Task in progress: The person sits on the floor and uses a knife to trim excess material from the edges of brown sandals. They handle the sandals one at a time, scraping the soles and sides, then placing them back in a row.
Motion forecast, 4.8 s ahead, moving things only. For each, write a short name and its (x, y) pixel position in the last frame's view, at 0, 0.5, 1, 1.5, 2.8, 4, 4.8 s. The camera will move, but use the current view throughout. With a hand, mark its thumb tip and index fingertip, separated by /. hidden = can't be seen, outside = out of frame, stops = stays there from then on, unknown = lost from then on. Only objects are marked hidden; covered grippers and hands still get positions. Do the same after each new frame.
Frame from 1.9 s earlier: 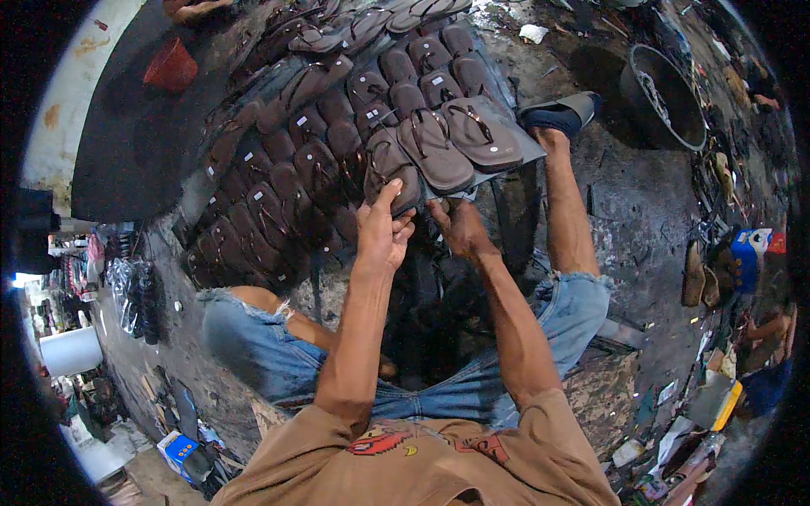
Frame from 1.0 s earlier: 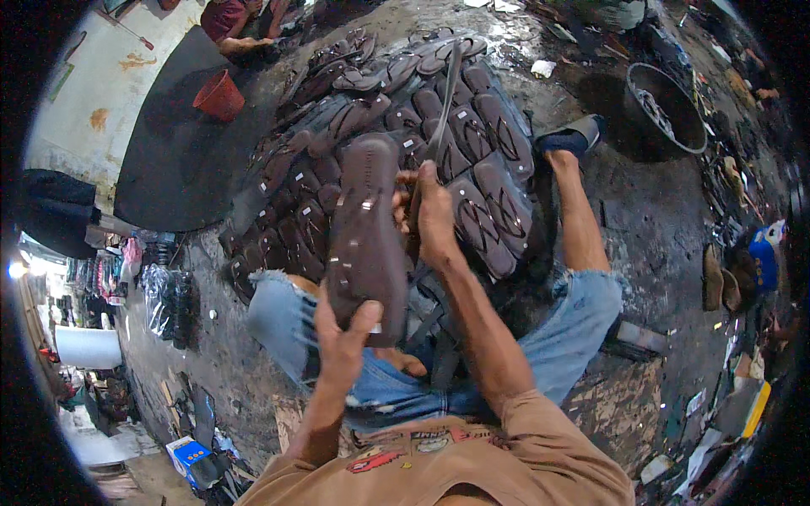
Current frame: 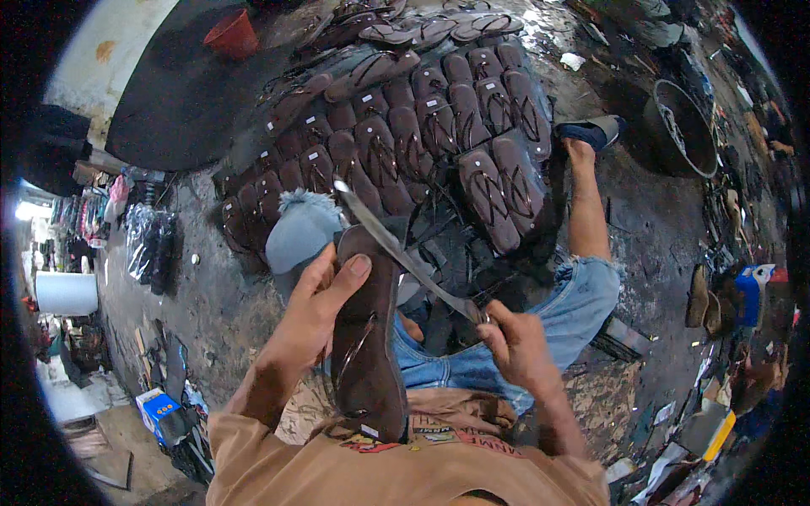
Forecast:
long-bladed knife: (418, 269) (392, 223) (519, 321) (456, 284) (515, 295) (408, 350) (539, 268)
brown sandal with square sticker: (368, 331) (378, 325) (385, 205) (381, 234) (385, 320) (377, 379) (377, 272)
left hand: (365, 253)/(372, 239) (394, 260)/(393, 243) (391, 213)/(402, 197) (388, 261)/(407, 239) (341, 240)/(375, 243) (391, 359)/(381, 325) (358, 273)/(345, 255)
right hand: (478, 327)/(491, 325) (422, 225)/(435, 236) (521, 326)/(508, 317) (494, 346)/(502, 338) (495, 332)/(493, 308) (492, 403)/(483, 386) (545, 256)/(524, 263)

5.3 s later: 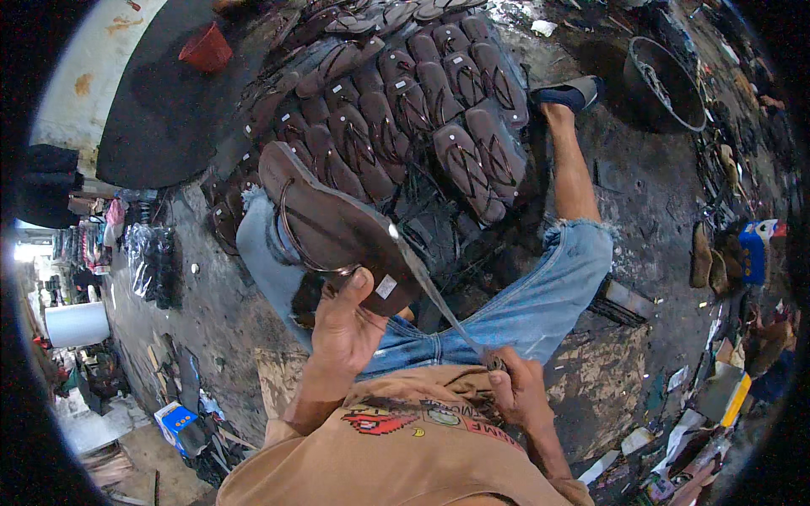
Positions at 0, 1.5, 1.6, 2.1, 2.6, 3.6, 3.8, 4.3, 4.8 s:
long-bladed knife: (445, 310) (550, 171) (555, 169) (501, 186) (456, 160) hidden hidden (445, 86) (496, 195)
brown sandal with round sticker: (467, 171) (447, 149) (459, 152) (414, 123) (409, 121) (415, 105) (409, 109) (384, 161) (375, 263)
brown sandal with round sticker: (496, 152) (488, 134) (500, 139) (454, 113) (448, 104) (454, 96) (448, 96) (494, 181) (494, 181)
left hand: (356, 277)/(366, 250) (455, 158)/(428, 171) (479, 162)/(439, 171) (433, 130)/(408, 150) (415, 129)/(415, 146) (423, 123)/(428, 139) (415, 124)/(421, 141) (378, 194)/(383, 192) (367, 178)/(377, 175)
right hand: (493, 368)/(492, 358) (539, 217)/(514, 227) (541, 214)/(516, 223) (494, 213)/(496, 211) (471, 198)/(483, 215) (440, 162)/(451, 156) (437, 147)/(445, 140) (437, 107)/(409, 136) (472, 212)/(471, 193)

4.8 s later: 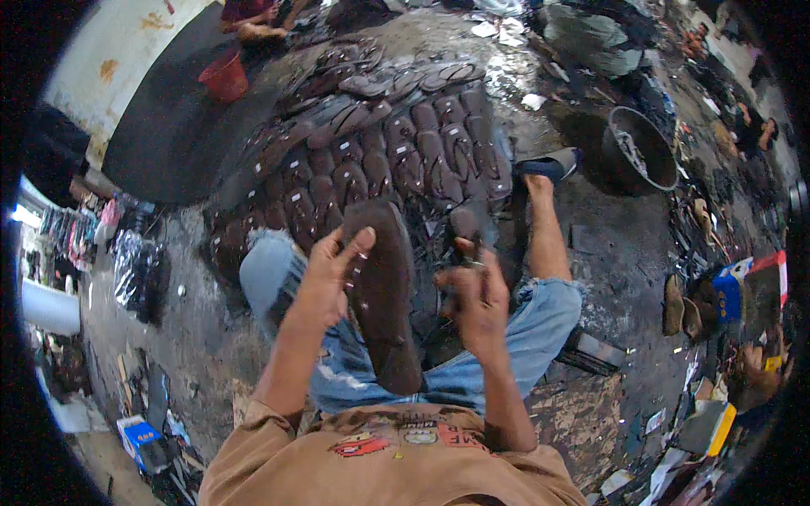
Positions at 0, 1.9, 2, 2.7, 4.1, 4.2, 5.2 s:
long-bladed knife: (476, 253) (391, 376) (397, 364) (418, 354) (397, 166) (415, 167) (373, 306)
brown sandal with round sticker: (382, 293) (369, 426) (373, 422) (336, 270) (369, 284) (374, 283) (324, 349)
left hand: (370, 230)/(376, 230) (389, 425)/(388, 401) (388, 421)/(388, 395) (362, 304)/(367, 288) (382, 371)/(367, 332) (383, 371)/(369, 327) (319, 294)/(321, 286)
right hand: (455, 266)/(454, 251) (424, 388)/(429, 385) (423, 369)/(428, 369) (449, 411)/(453, 400) (385, 205)/(376, 218) (390, 214)/(381, 224) (431, 345)/(435, 339)

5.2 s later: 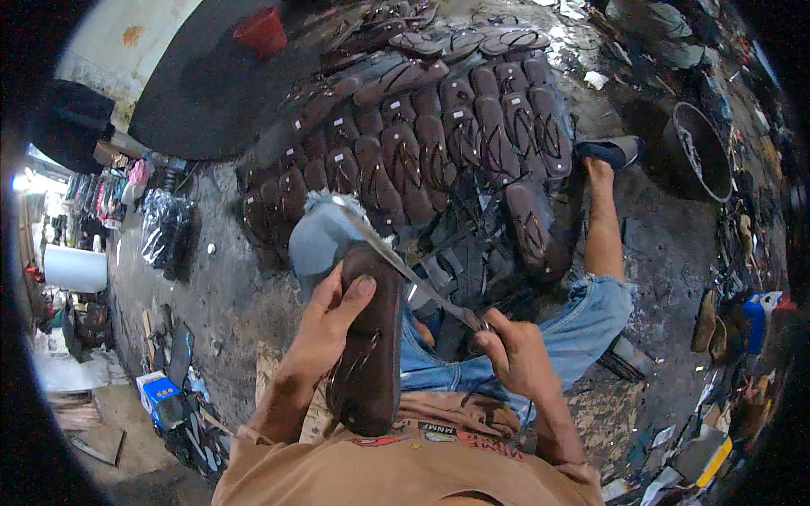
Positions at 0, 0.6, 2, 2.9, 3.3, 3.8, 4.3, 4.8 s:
long-bladed knife: (424, 286) (596, 219) (615, 333) (648, 232) (563, 208) (441, 328) (459, 251) (431, 387)
brown sandal with round sticker: (368, 336) (348, 194) (389, 4) hidden hidden hidden hidden hidden
brown sandal with round sticker: (530, 228) (530, 228) (530, 228) (511, 256) (425, 313) (379, 342) (370, 309) (362, 404)
left hand: (369, 277)/(369, 263) (378, 213)/(380, 189) (391, 29)/(406, 47) (533, 279)/(523, 272) (447, 271)/(439, 237) (368, 289)/(372, 275) (383, 298)/(386, 262) (405, 398)/(405, 362)
right hand: (481, 336)/(485, 328) (578, 279)/(559, 275) (633, 330)/(607, 330) (562, 269)/(574, 251) (498, 301)/(508, 269) (479, 392)/(481, 384) (499, 247)/(486, 252) (482, 436)/(476, 418)

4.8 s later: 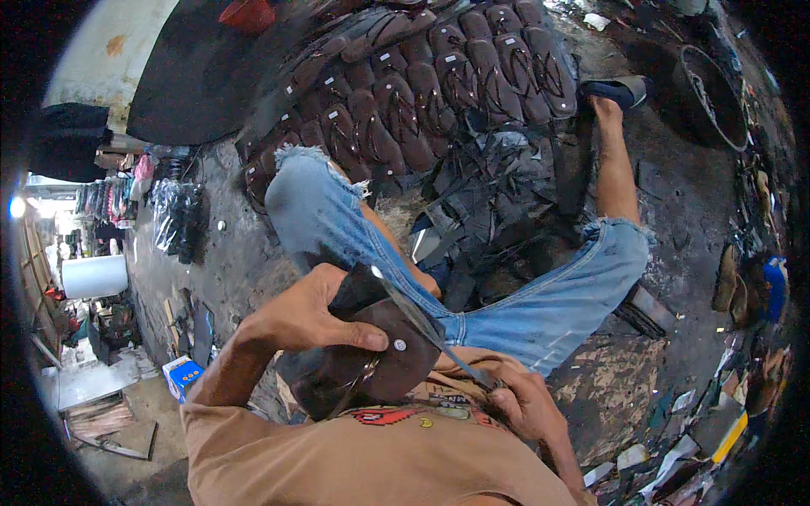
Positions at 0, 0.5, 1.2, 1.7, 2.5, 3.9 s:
long-bladed knife: (437, 339) (622, 230) (470, 277) (405, 200) (435, 62) (380, 188)
brown sandal with round sticker: (363, 358) (397, 67) (385, 193) (376, 205) (364, 203) (374, 283)
left hand: (393, 346)/(398, 308) (328, 179)/(322, 124) (417, 242)/(419, 218) (417, 271)/(409, 238) (404, 288)/(383, 249) (367, 212)/(378, 211)
right hand: (491, 392)/(485, 372) (613, 235)/(592, 234) (501, 342)/(510, 329) (475, 269)/(470, 230) (413, 106)/(390, 127) (456, 232)/(475, 224)

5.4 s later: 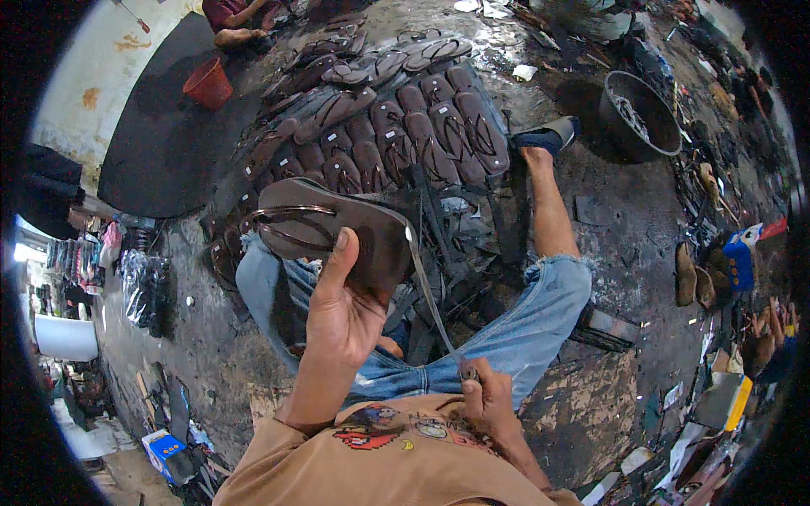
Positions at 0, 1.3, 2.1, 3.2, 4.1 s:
long-bladed knife: (434, 310) (389, 187) (383, 297) (549, 256) (535, 251)
brown sandal with round sticker: (335, 231) (354, 301) (357, 352) hidden hidden
long rubber sheet of brown sandals: (347, 181) (347, 181) (347, 181) (347, 181) (250, 227)
left hand: (337, 234)/(356, 222) (392, 377)/(387, 341) (333, 288)/(340, 278) (269, 278)/(276, 290) (236, 302)/(243, 303)
right hand: (461, 376)/(462, 365) (385, 241)/(380, 248) (429, 356)/(433, 353) (528, 280)/(525, 290) (520, 267)/(519, 275)

